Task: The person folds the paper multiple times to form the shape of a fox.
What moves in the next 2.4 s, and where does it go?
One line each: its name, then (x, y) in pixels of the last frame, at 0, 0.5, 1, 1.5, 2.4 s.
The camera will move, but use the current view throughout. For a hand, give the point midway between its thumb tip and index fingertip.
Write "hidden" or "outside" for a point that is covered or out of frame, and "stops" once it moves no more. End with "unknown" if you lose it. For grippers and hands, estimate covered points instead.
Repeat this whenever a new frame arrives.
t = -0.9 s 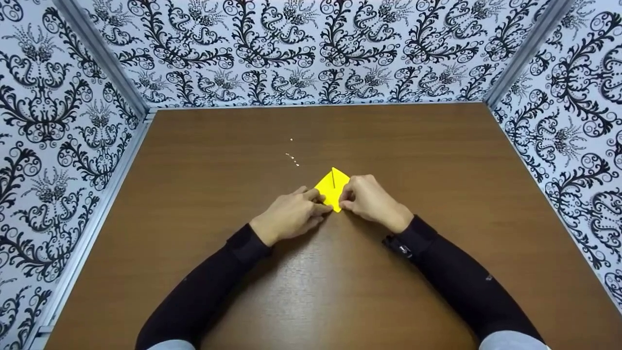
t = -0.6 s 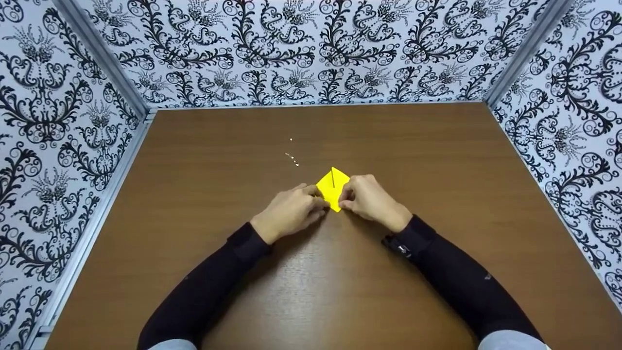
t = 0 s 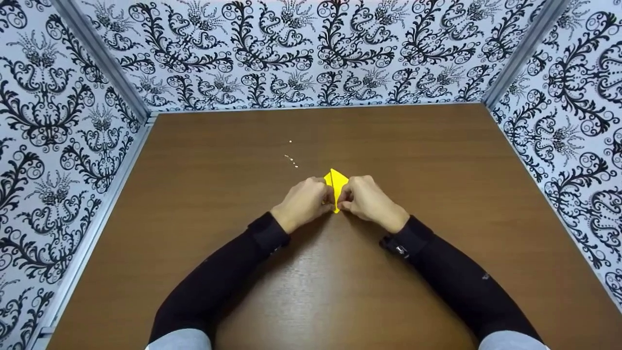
left hand: (335, 210) (334, 210) (323, 202) (309, 194) (297, 183)

